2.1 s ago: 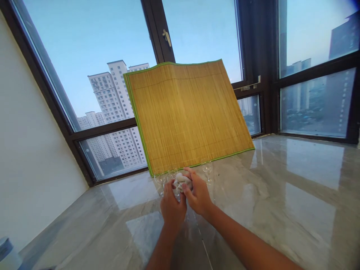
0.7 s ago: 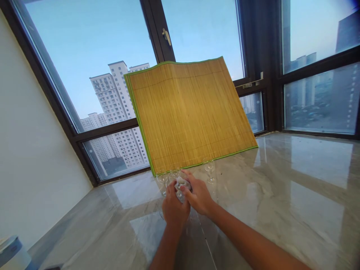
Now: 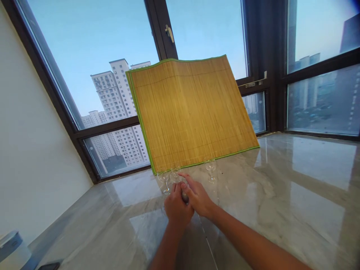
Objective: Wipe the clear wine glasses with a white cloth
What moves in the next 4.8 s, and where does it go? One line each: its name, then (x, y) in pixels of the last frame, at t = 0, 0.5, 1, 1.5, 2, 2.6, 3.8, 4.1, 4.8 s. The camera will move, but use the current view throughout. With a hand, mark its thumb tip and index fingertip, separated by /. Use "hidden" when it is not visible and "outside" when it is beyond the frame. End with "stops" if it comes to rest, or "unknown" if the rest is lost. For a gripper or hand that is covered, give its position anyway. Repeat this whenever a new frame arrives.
white cloth: (184, 195) (184, 194) (184, 194) (185, 192) (185, 192) (189, 191) (193, 182) (199, 175) hidden
clear wine glass: (182, 197) (184, 195) (184, 196) (186, 195) (187, 194) (188, 194) (186, 189) (182, 191) (175, 183)
left hand: (188, 191)/(187, 186) (187, 190)/(188, 189) (189, 190)/(189, 190) (189, 193)/(188, 188) (191, 194)/(187, 185) (193, 193)/(189, 184) (195, 189)/(188, 181) (183, 181)/(180, 176) (175, 179)/(168, 173)

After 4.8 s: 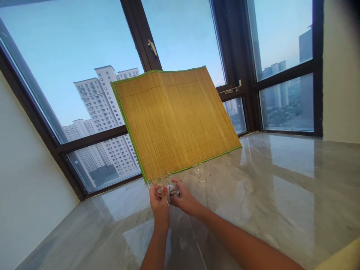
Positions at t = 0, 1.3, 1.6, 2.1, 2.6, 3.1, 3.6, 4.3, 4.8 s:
white cloth: hidden (205, 178) (206, 177) (226, 169) (183, 184) (178, 188) (184, 185) (181, 189) (175, 187)
clear wine glass: (163, 192) (199, 174) (200, 173) (203, 178) stops
left hand: (165, 187)/(159, 182) (166, 192)/(158, 191) (169, 193)/(161, 190) (169, 192)/(162, 188) (165, 189)/(164, 188) (171, 188)/(166, 187) (178, 191)/(172, 185) (175, 191)/(168, 186) (172, 190)/(164, 187)

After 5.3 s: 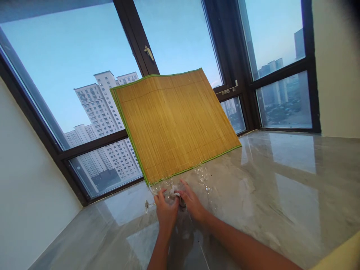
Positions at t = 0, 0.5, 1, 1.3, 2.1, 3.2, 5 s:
left hand: (177, 195)/(169, 191) (182, 194)/(175, 191) (168, 189)/(165, 191) (175, 191)/(173, 189) (177, 192)/(172, 189) (176, 191)/(171, 188) (169, 191)/(173, 190)
right hand: (180, 190)/(178, 179) (183, 187)/(178, 181) (182, 203)/(174, 184) (182, 191)/(177, 181) (183, 192)/(181, 181) (182, 190)/(178, 177) (179, 199)/(174, 179)

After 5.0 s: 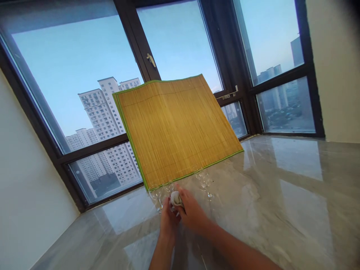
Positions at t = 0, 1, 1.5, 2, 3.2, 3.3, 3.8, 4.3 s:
white cloth: (176, 199) (179, 215) (181, 213) (189, 202) (190, 208) (189, 209) (180, 198) (181, 200)
clear wine glass: (170, 204) (166, 208) (170, 203) (188, 185) (191, 182) stops
clear wine glass: (155, 198) (155, 198) (155, 198) (155, 198) (158, 198) (159, 198) (171, 201) (174, 206)
left hand: (170, 197)/(174, 196) (154, 204)/(155, 204) (162, 201)/(156, 198) (162, 199)/(158, 199) (163, 199)/(160, 199) (164, 200)/(161, 198) (174, 206)/(170, 196) (182, 211)/(181, 203)
right hand: (180, 206)/(175, 185) (176, 219)/(181, 191) (177, 212)/(182, 191) (189, 198)/(192, 184) (189, 205)/(186, 196) (189, 205)/(186, 197) (186, 201)/(181, 190) (187, 198)/(183, 185)

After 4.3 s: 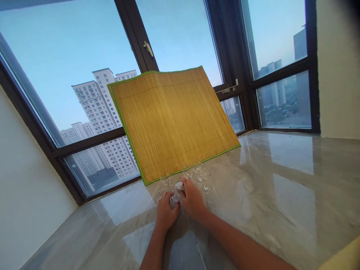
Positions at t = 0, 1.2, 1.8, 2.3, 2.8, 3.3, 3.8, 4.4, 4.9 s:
white cloth: (177, 192) (174, 197) (173, 199) (174, 197) (173, 197) (181, 195) stops
clear wine glass: (170, 198) (166, 198) (167, 198) (168, 198) (169, 197) (177, 196) (175, 196) (176, 195) (178, 198)
left hand: (178, 202)/(177, 196) (165, 194)/(166, 196) (163, 193)/(166, 199) (170, 193)/(170, 197) (174, 195)/(171, 194) (185, 203)/(174, 184) (181, 200)/(174, 187) (179, 200)/(176, 189) (180, 202)/(180, 189)
right hand: (183, 190)/(179, 178) (180, 205)/(174, 184) (173, 203)/(170, 186) (175, 198)/(175, 180) (176, 194)/(175, 181) (183, 186)/(180, 180) (181, 193)/(179, 181) (183, 196)/(179, 179) (179, 199)/(178, 185)

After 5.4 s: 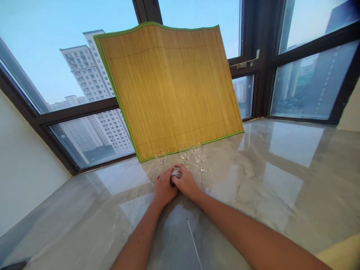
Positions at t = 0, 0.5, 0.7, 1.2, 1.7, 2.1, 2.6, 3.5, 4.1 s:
white cloth: (176, 175) (175, 177) (176, 178) (177, 175) (176, 170) (178, 167) (175, 172) (179, 169) (175, 173)
clear wine glass: (172, 178) (172, 178) (172, 178) (173, 177) (169, 173) (163, 171) (165, 174) (169, 175) (168, 176)
left hand: (176, 184)/(175, 170) (179, 184)/(176, 169) (180, 184)/(178, 170) (181, 182)/(178, 170) (177, 176)/(172, 166) (170, 170)/(159, 163) (167, 170)/(160, 166) (167, 168)/(166, 166) (161, 169)/(165, 167)
right hand: (174, 177)/(174, 166) (179, 168)/(175, 168) (180, 167)/(176, 169) (183, 163)/(179, 167) (179, 168)/(178, 160) (184, 164)/(184, 158) (178, 175)/(176, 163) (182, 171)/(179, 160) (178, 175)/(174, 165)

